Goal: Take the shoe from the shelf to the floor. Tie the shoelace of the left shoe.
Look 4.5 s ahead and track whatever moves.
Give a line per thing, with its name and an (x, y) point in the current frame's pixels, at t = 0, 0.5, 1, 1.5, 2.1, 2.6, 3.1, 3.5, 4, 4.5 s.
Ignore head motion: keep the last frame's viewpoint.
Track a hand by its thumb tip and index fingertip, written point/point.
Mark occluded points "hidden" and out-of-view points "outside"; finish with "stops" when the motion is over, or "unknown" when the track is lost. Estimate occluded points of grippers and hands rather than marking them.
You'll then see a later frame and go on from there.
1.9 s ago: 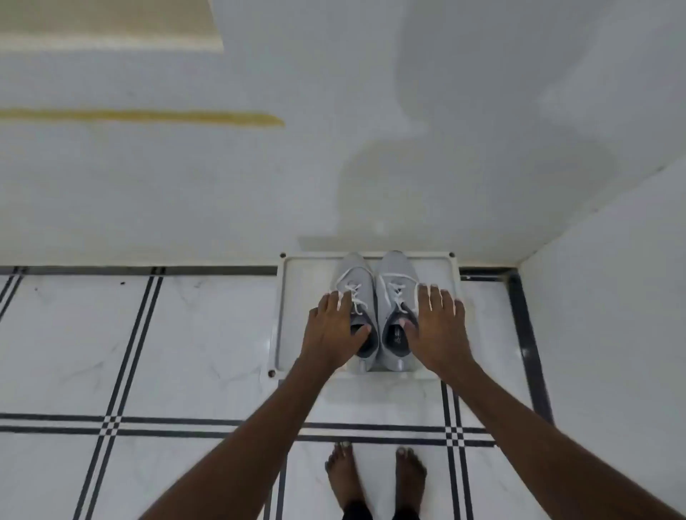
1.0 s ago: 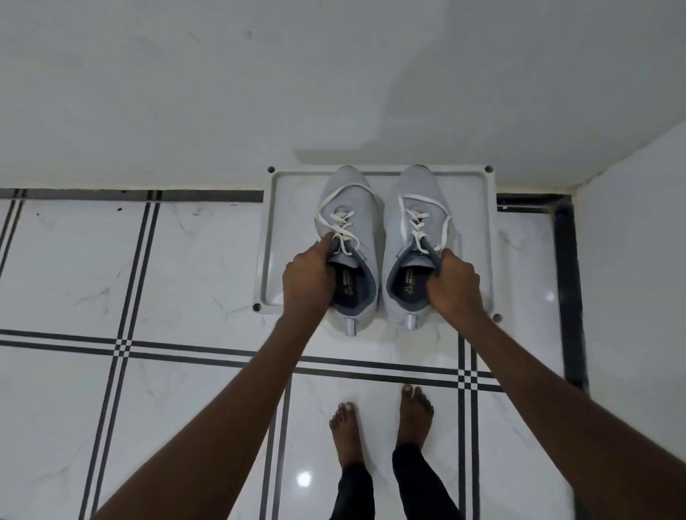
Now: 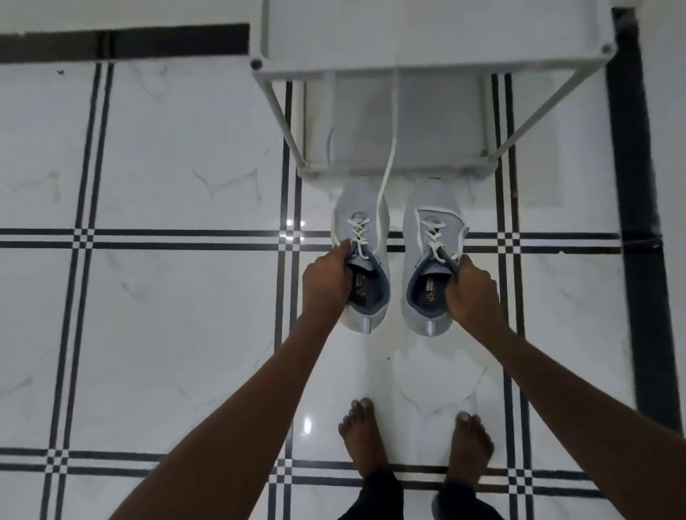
grey sneaker with white laces: (361, 252) (369, 264) (371, 264) (362, 270) (350, 268) stops
grey sneaker with white laces: (433, 253) (417, 262) stops
left hand: (344, 261)/(351, 241) (359, 276)/(362, 259) (354, 270)/(344, 273) (341, 271)/(341, 277) (314, 277)/(312, 284) (306, 239)/(316, 230) (341, 243)/(343, 239) (357, 256)/(357, 262) (340, 245)/(343, 240) (312, 255)/(318, 259)
right hand: (458, 282)/(461, 276) (432, 286)/(438, 274) (391, 274)/(387, 267) (361, 258)/(382, 263) (379, 255)/(392, 257) (364, 246)/(363, 252) (357, 214)/(358, 204) (348, 224)/(346, 221) (343, 250)/(338, 253) (367, 247)/(383, 245)

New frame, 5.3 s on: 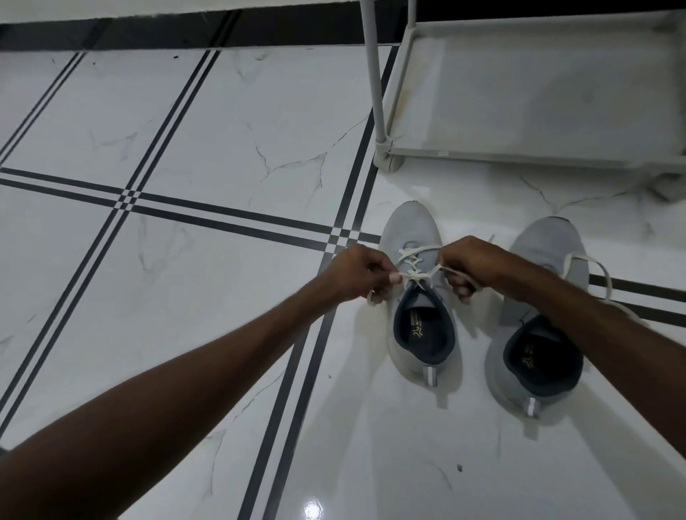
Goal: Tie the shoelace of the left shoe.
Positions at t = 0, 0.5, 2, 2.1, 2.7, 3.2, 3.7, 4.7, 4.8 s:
left hand: (397, 279)/(389, 283) (371, 299)/(369, 303) (416, 253)/(423, 253) (416, 251)/(427, 257) (412, 265)/(413, 264) (393, 270)/(385, 272) (373, 296)/(385, 290) (407, 302)/(399, 293) (403, 298)/(393, 295)
right hand: (440, 266)/(453, 278) (453, 281)/(476, 293) (422, 253)/(418, 240) (421, 252)/(419, 241) (432, 266)/(416, 260) (432, 266)/(441, 268) (467, 276)/(457, 280) (429, 293)/(426, 284) (422, 287)/(428, 288)

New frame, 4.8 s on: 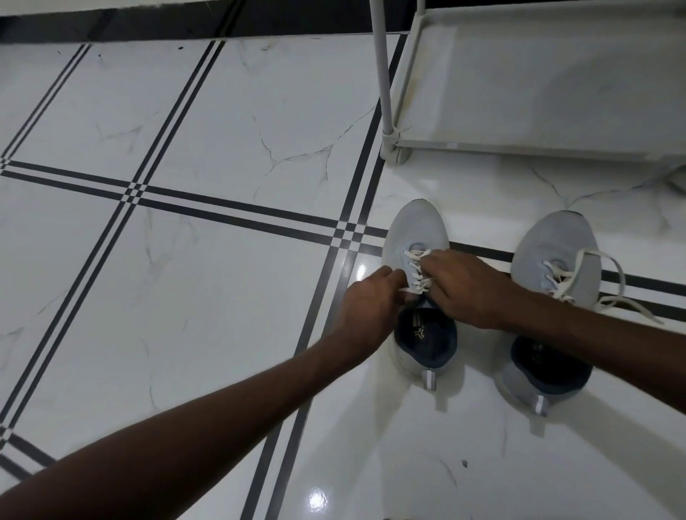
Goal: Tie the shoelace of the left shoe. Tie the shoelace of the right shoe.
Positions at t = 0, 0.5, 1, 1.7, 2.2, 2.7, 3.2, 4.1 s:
grey sneaker with white laces: (419, 287) (416, 288) (416, 289) (476, 287) stops
grey sneaker with white laces: (551, 303) (551, 303) (551, 303) (569, 308) (556, 303) (568, 299) (554, 299) (550, 302)
left hand: (408, 293)/(399, 290) (408, 287)/(388, 293) (394, 288)/(375, 300) (565, 298)/(560, 285) (502, 279)/(473, 261) (600, 270)/(582, 271) (496, 259)/(487, 243) (477, 294)/(474, 294)
right hand: (428, 282)/(434, 284) (445, 287)/(451, 292) (444, 291)/(460, 292) (605, 327)/(613, 328) (660, 333)/outside (589, 311)/(575, 292) (574, 304)/(581, 312) (606, 318)/(621, 337)

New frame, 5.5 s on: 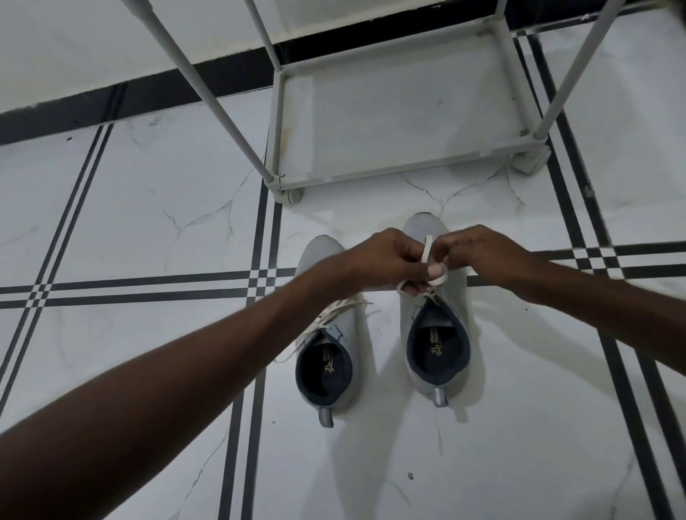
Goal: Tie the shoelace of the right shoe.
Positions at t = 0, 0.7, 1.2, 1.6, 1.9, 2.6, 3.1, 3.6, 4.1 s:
left hand: (438, 271)/(436, 276) (421, 252)/(428, 243) (410, 261)/(406, 270) (404, 247)/(405, 255) (360, 258)/(372, 274) (413, 270)/(414, 272) (402, 285)/(406, 286) (414, 294)/(405, 295) (402, 296)/(395, 302)
right hand: (444, 257)/(431, 268) (430, 260)/(415, 260) (444, 238)/(440, 239) (442, 227)/(442, 225) (479, 257)/(488, 258) (452, 268)/(454, 281) (469, 275)/(474, 290) (451, 284)/(459, 299) (454, 286)/(479, 303)

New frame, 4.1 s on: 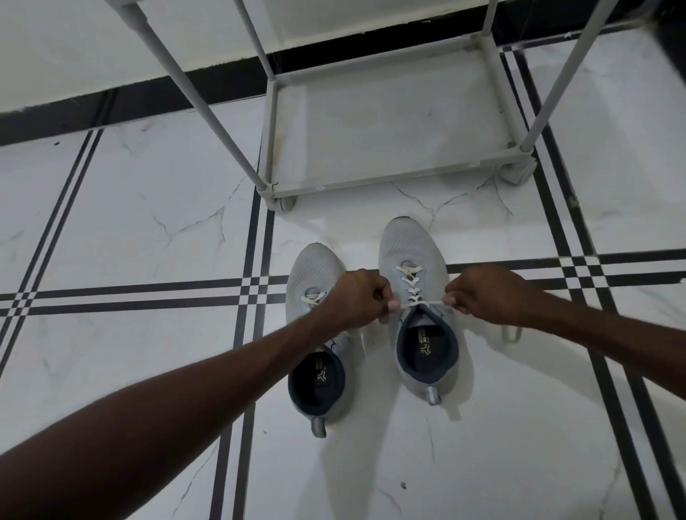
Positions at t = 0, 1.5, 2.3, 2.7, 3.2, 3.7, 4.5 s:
left hand: (394, 305)/(387, 311) (406, 275)/(420, 267) (418, 274)/(423, 281) (426, 283)/(422, 288) (420, 290)/(412, 286) (383, 318)/(377, 316) (362, 325)/(365, 336)
right hand: (445, 295)/(469, 312) (437, 282)/(417, 270) (421, 281)/(418, 272) (430, 286)/(422, 281) (424, 283)/(422, 287) (460, 288)/(459, 297) (476, 291)/(475, 300)

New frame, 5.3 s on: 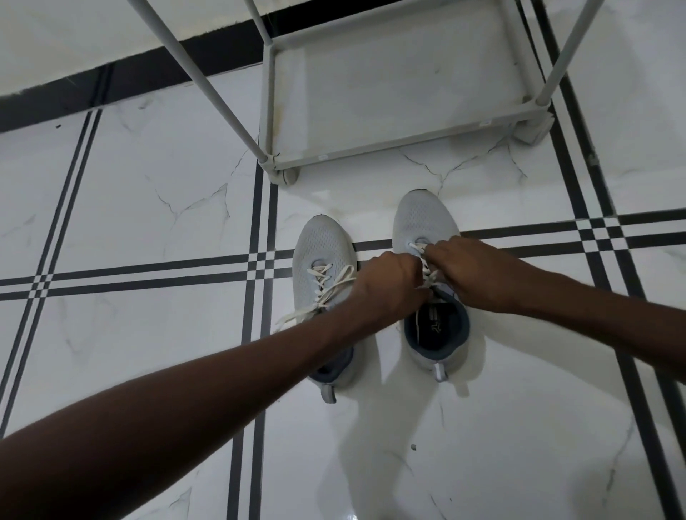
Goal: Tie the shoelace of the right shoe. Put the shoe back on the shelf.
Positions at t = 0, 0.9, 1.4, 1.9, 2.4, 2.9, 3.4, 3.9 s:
grey sneaker with white laces: (325, 295) (325, 295) (327, 299) (336, 297) (177, 128) hidden hidden outside
grey sneaker with white laces: (431, 279) (420, 285) (419, 285) (409, 292) (411, 182) hidden hidden outside
left hand: (427, 282)/(408, 274) (391, 291)/(385, 289) (327, 352)/(312, 325) (330, 347)/(324, 330) (232, 294)/(236, 278) unknown
right hand: (440, 287)/(431, 264) (427, 280)/(434, 269) (416, 330)/(447, 310) (426, 330)/(438, 315) (459, 255)/(466, 217) unknown

